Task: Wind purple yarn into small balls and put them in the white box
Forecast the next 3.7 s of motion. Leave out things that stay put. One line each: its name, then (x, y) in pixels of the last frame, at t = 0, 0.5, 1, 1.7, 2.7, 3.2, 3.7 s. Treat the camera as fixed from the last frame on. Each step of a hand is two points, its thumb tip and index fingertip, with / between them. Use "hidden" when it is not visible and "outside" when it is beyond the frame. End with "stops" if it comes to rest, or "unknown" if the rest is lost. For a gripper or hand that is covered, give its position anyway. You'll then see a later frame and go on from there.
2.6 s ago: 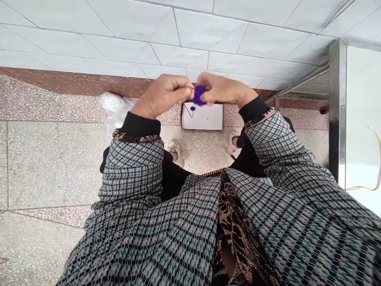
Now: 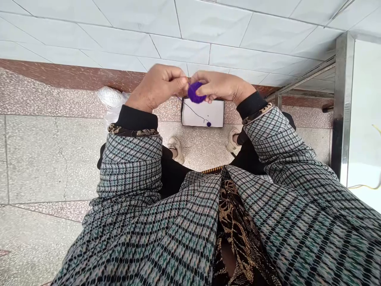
large purple yarn ball: (196, 92) (198, 73) (196, 67) (216, 23) (194, 86) (194, 86) (193, 91)
left hand: (193, 85)/(186, 92) (199, 97)/(194, 104) (202, 101)/(195, 108) (195, 86)/(192, 96) (184, 76)/(177, 86) (183, 76)/(177, 84) (187, 80)/(182, 86)
right hand: (194, 95)/(191, 86) (192, 75)/(195, 63) (191, 69)/(197, 56) (216, 14)/(218, 21) (193, 88)/(188, 70) (191, 84)/(185, 74) (189, 87)/(188, 80)

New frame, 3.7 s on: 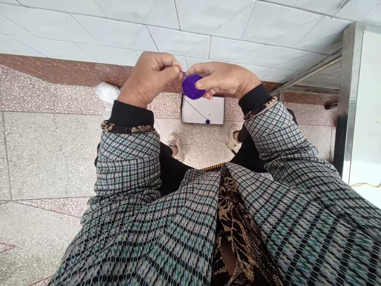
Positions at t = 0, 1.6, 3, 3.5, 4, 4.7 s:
large purple yarn ball: (193, 87) (194, 85) (192, 31) (188, 85) (194, 79) (192, 78)
left hand: (187, 74)/(181, 81) (185, 74)/(184, 82) (187, 91)/(184, 96) (176, 74)/(174, 83) (187, 87)/(187, 94) (180, 73)/(175, 80)
right hand: (189, 81)/(187, 74) (193, 89)/(191, 80) (181, 35)/(187, 31) (184, 81)/(182, 78) (186, 81)/(188, 70) (187, 74)/(184, 63)

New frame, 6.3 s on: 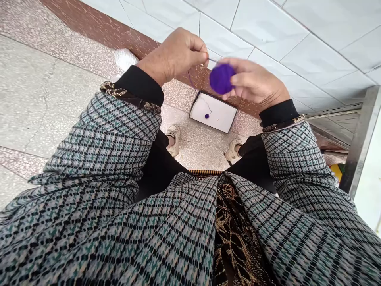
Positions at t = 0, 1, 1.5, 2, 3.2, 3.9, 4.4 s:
large purple yarn ball: (222, 79) (226, 77) (222, 80) (220, 89) hidden (260, 21) (232, 63)
right hand: (221, 84)/(218, 69) (225, 73)/(222, 64) (222, 77)/(220, 69) (218, 82)/(218, 75) unknown

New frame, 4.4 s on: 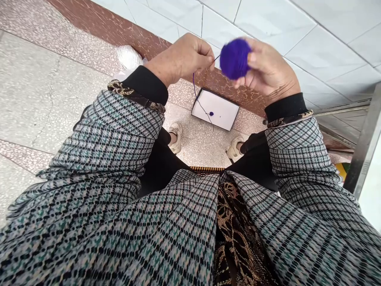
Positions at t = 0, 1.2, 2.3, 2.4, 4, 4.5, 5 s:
large purple yarn ball: (235, 59) hidden (230, 66) (228, 70) (259, 92) (263, 93) (260, 82)
left hand: (218, 66)/(210, 73) (211, 75)/(210, 81) (220, 74)/(216, 80) (219, 75)/(216, 80) (205, 119)/(203, 119) (207, 120)/(208, 122) (215, 119)/(212, 118)

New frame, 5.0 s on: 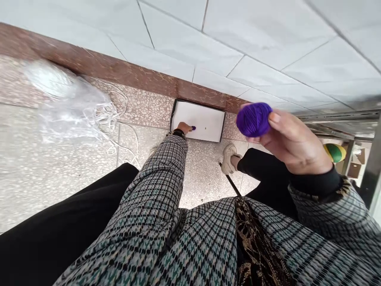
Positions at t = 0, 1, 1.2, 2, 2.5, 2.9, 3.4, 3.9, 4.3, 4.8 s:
large purple yarn ball: (254, 120) (222, 93) (236, 101) (243, 95) (225, 117) (268, 44) (270, 47) (286, 65) (239, 133) (344, 79)
tiny purple yarn ball: (193, 128) (201, 127) (201, 127) (201, 127) (210, 150) (224, 161) (244, 177) (228, 159) (212, 141) (213, 180)
left hand: (199, 126)/(196, 125) (214, 83)/(203, 93) (208, 79)/(209, 82) (208, 77)/(207, 91) (220, 86)/(210, 96) (228, 113)/(223, 120) (242, 129)/(224, 135) (222, 100)/(213, 106) (226, 116)/(219, 121) (223, 136)/(219, 135)
right hand: (254, 112)/(244, 114) (218, 71)/(219, 85) (235, 83)/(229, 95) (245, 94)/(233, 87) (219, 114)/(223, 107) (272, 36)/(276, 39) (265, 50)/(278, 46) (299, 75)/(282, 47) (239, 135)/(237, 119) (374, 57)/(308, 49)

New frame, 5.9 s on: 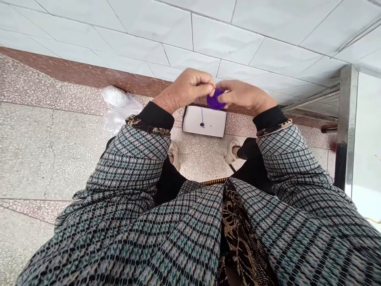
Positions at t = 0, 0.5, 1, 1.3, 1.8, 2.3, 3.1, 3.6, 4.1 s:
large purple yarn ball: (216, 98) (225, 68) (227, 60) (228, 67) (218, 82) (212, 104) (229, 58) (232, 45) (236, 40)
left hand: (219, 90)/(210, 97) (216, 100)/(210, 105) (217, 103)/(211, 107) (203, 84)/(202, 90) (202, 80)/(202, 87) (214, 87)/(203, 93) (215, 109)/(211, 114) (212, 110)/(211, 114) (211, 102)/(209, 107)
right hand: (217, 97)/(219, 87) (222, 68)/(229, 64) (224, 64)/(228, 51) (229, 71)/(226, 62) (219, 77)/(220, 62) (213, 107)/(211, 93) (227, 54)/(235, 54) (231, 41)/(240, 41) (235, 37)/(242, 30)

